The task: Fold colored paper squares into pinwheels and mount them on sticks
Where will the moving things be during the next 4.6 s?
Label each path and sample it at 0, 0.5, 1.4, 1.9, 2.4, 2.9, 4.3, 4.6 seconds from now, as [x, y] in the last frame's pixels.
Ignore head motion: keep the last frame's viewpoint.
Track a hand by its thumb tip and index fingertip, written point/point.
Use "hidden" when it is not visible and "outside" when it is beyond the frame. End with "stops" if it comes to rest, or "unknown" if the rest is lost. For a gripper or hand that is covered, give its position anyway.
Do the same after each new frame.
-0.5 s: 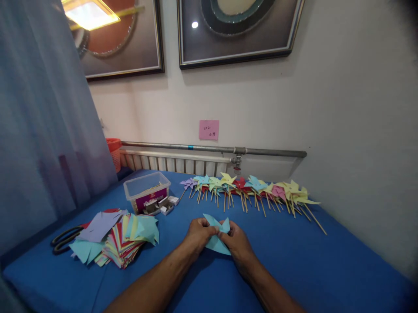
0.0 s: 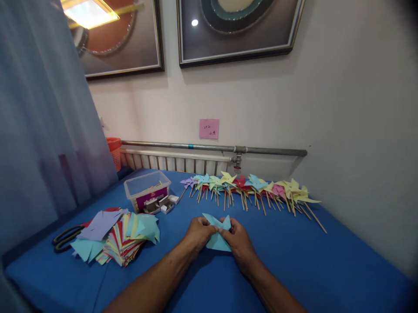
light blue paper pinwheel: [217, 232] [209, 220] [208, 218] [212, 218] [214, 219] [212, 218] [218, 227] hidden
left hand: [219, 229]/[214, 228] [210, 217]/[204, 219] [208, 216]/[203, 218] [213, 219]/[208, 222] [215, 221]/[211, 223] [212, 218]/[209, 222] [217, 225]/[216, 227] unknown
right hand: [217, 228]/[219, 221] [215, 229]/[217, 216] [212, 235]/[209, 229] [217, 225]/[217, 232] [217, 226]/[217, 233] [218, 222]/[219, 230] [217, 223]/[216, 224] [208, 218]/[206, 222]

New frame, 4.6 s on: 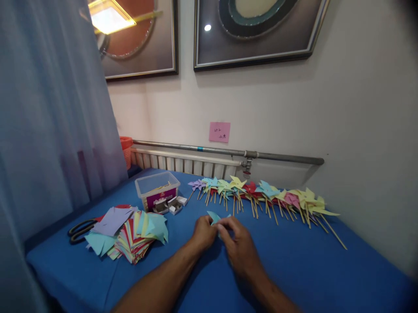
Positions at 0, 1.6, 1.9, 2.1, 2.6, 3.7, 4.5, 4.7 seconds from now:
light blue paper pinwheel: hidden hidden [234, 246] [220, 229] [214, 225] stops
right hand: [219, 223]/[216, 227] [179, 202]/[177, 204] [206, 202]/[206, 205] [238, 226]/[239, 232] [242, 244]/[238, 248] [243, 248]/[244, 253] [246, 240]/[242, 242] [240, 243]/[239, 245]

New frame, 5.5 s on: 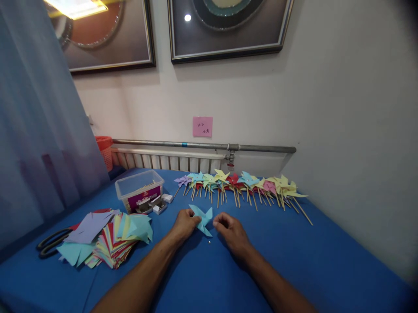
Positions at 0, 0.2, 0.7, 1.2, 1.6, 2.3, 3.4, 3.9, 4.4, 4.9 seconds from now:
light blue paper pinwheel: [202, 219] [206, 219] [208, 219] [208, 219] [208, 219] [208, 219] [210, 218] [211, 219] stops
left hand: [200, 218]/[197, 221] [205, 219]/[201, 222] [210, 218]/[206, 223] [212, 219]/[209, 223] [213, 219]/[210, 223] [213, 219]/[211, 222] [214, 219]/[211, 223] [213, 219]/[210, 223] stops
right hand: [215, 222]/[215, 226] [210, 221]/[211, 225] [209, 220]/[212, 225] [210, 220]/[213, 226] [210, 220]/[212, 226] [208, 218]/[212, 227] [210, 218]/[214, 212] [210, 219]/[213, 217] stops

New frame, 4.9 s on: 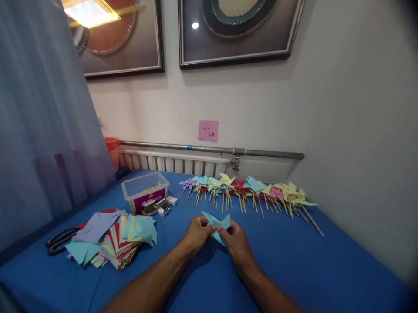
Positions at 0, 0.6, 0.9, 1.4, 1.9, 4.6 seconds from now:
light blue paper pinwheel: [217, 227] [218, 228] [218, 227] [224, 224] [229, 222] [228, 224]
left hand: [217, 226]/[213, 229] [217, 226]/[213, 228] [217, 222]/[211, 227] [203, 217]/[202, 221] [215, 252]/[221, 255] [182, 194]/[185, 195]
right hand: [216, 224]/[217, 224] [215, 225]/[215, 222] [217, 224]/[216, 223] [223, 221]/[222, 221] [227, 219]/[228, 222] [229, 221]/[228, 223]

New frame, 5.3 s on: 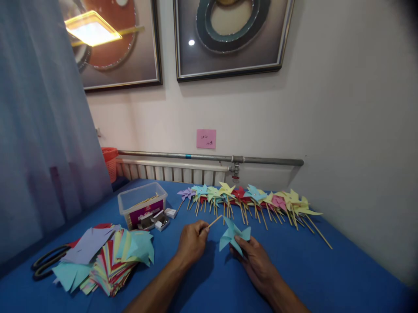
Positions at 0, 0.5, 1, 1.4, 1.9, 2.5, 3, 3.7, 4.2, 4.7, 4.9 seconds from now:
thin wooden stick: [214, 223] [216, 225] [220, 240] [220, 242] hidden hidden hidden hidden [225, 247] [227, 246] [229, 247]
left hand: [207, 227]/[210, 232] [207, 229]/[211, 235] [215, 240]/[218, 246] [218, 243]/[221, 250] [217, 244]/[221, 251] [217, 245]/[221, 252] [217, 247]/[220, 251] [219, 247]/[222, 252] [221, 248]/[222, 255] [221, 248]/[224, 254] [220, 253]/[223, 256]

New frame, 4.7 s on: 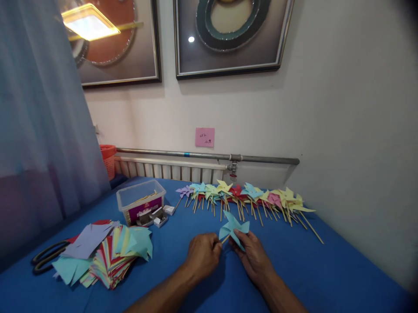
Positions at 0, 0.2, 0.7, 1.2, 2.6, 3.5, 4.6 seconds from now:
light blue paper pinwheel: [233, 230] [236, 228] [234, 222] [215, 205] [214, 206] [215, 205] [275, 193]
thin wooden stick: [224, 241] [226, 242] [224, 237] [214, 224] [216, 226] [220, 228] [280, 212]
small metal thumbtack: hidden hidden [235, 221] [215, 203] [214, 204] [214, 204] hidden
left hand: [218, 243]/[221, 249] [217, 247]/[220, 251] [215, 248]/[217, 251] [213, 237]/[212, 240] [219, 239]/[214, 241] [217, 241]/[216, 244] [222, 254]/[223, 259]
right hand: [232, 228]/[235, 228] [235, 227]/[238, 227] [238, 224]/[239, 225] [215, 245]/[216, 246] [216, 245]/[217, 246] [222, 244]/[222, 246] [282, 219]/[279, 221]

